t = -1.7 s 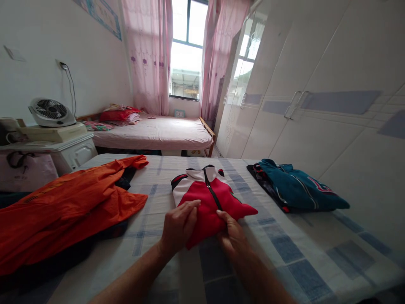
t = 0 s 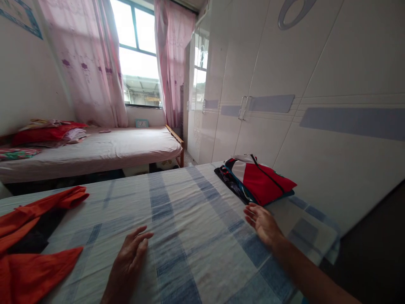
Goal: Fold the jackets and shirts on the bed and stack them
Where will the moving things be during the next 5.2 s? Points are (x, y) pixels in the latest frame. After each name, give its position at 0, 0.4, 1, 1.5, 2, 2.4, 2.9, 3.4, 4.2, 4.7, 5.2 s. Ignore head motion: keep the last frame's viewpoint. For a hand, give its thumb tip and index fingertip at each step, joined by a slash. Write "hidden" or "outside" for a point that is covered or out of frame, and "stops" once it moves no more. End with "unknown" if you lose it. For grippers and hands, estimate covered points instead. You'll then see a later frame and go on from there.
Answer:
left hand: (147, 241)/(152, 236) (147, 243)/(153, 240) (150, 242)/(156, 241) (150, 242)/(156, 240) (149, 244)/(157, 241) (150, 244)/(158, 243) stops
right hand: (253, 205)/(254, 203) (225, 172)/(228, 161) (192, 209)/(192, 194) (164, 244)/(164, 226) (167, 240)/(164, 229) (166, 245)/(163, 231) (238, 161)/(245, 152) (244, 165)/(250, 158) (242, 162)/(241, 161) (245, 161)/(251, 159) (244, 162)/(248, 161)

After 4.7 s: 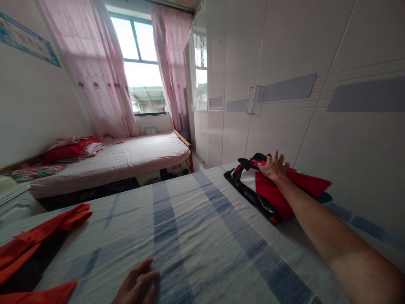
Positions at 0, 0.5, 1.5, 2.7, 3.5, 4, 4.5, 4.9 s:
red and white zip jacket: (290, 184) (290, 182) (284, 191) stops
orange hooded jacket: (25, 245) (25, 245) (25, 245) (93, 273) (127, 284) (154, 259) (172, 242) (159, 258)
right hand: (258, 162)/(267, 159) (258, 164)/(263, 161) (194, 256)/(194, 239) (194, 257)/(191, 242) (195, 270)/(193, 252) unknown

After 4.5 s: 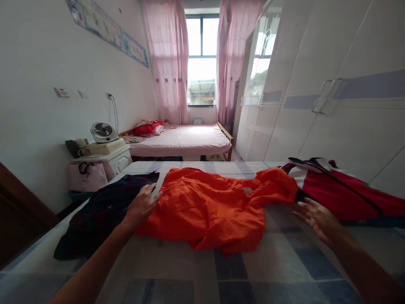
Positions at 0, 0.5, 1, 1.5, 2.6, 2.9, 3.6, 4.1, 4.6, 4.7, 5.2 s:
orange hooded jacket: (212, 207) (207, 209) (199, 239) (198, 239) (217, 167) (215, 198) (215, 217) (217, 220) (218, 222) (216, 223) (222, 225)
left hand: (161, 193)/(158, 185) (159, 198)/(156, 189) (134, 219)/(134, 207) (157, 197)/(149, 205) (161, 164)/(165, 162) (167, 200)/(168, 209) (160, 224)/(163, 224) (159, 223)/(160, 221) (165, 242)/(171, 226) (170, 230)/(174, 220) (229, 177)/(226, 178)
right hand: (299, 202)/(302, 199) (254, 213)/(248, 209) (285, 208)/(282, 210) (250, 198)/(249, 194) (277, 162)/(274, 159) (271, 199)/(269, 194) (278, 219)/(274, 210) (282, 223)/(276, 218) (268, 227)/(258, 218) (270, 228)/(267, 213) (274, 240)/(274, 236)

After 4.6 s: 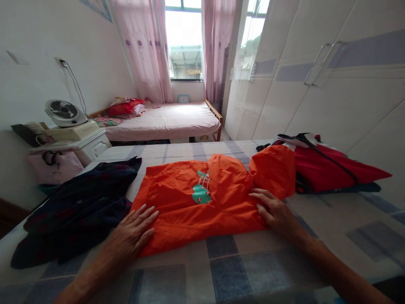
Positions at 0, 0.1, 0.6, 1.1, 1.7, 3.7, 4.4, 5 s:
orange hooded jacket: (209, 203) (208, 204) (214, 203) (219, 199) (208, 200) (209, 200) (210, 204) (209, 205)
left hand: (153, 230)/(159, 213) (157, 219)/(161, 207) (219, 157)/(216, 159) (202, 146)/(202, 143) (166, 214)/(164, 195) (168, 176)/(169, 168) (146, 190)/(161, 184) (149, 199)/(159, 192)
right hand: (258, 204)/(249, 196) (260, 205)/(257, 191) (263, 215)/(263, 211) (263, 216)/(262, 209) (260, 212)/(256, 206) (234, 155)/(237, 162) (250, 172)/(244, 172) (219, 156)/(226, 162)

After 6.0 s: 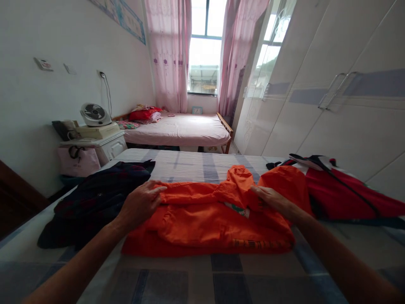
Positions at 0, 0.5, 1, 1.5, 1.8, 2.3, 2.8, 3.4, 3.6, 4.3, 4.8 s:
orange hooded jacket: (215, 215) (216, 216) (219, 216) (213, 218) (211, 217) (211, 217) (209, 216) (205, 219) (205, 217) (216, 218) (209, 224)
left hand: (162, 195)/(168, 189) (190, 180)/(191, 181) unknown
right hand: (252, 190)/(253, 197) (255, 193)/(247, 184) (258, 203)/(251, 201) (248, 187)/(242, 184) (244, 185)/(240, 187) (246, 195)/(242, 184) (301, 186)/(301, 185) (256, 238)/(247, 228) (257, 238)/(244, 230) (283, 213)/(273, 209) (217, 194)/(211, 188)

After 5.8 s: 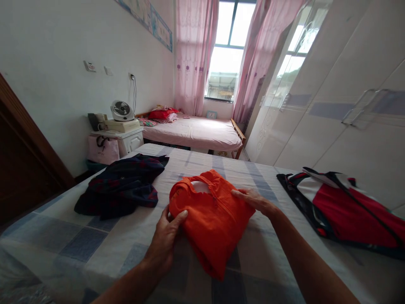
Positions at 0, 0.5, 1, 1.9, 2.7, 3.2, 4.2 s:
orange hooded jacket: (210, 215) (212, 200) (211, 204) stops
left hand: (187, 210)/(181, 200) (196, 175)/(196, 163) (212, 188)/(212, 180) (177, 216)/(178, 201) (166, 213)/(163, 201) (176, 221)/(179, 220) (174, 222)/(178, 227)
right hand: (233, 192)/(233, 200) (239, 185)/(241, 174) (218, 188)/(218, 181) stops

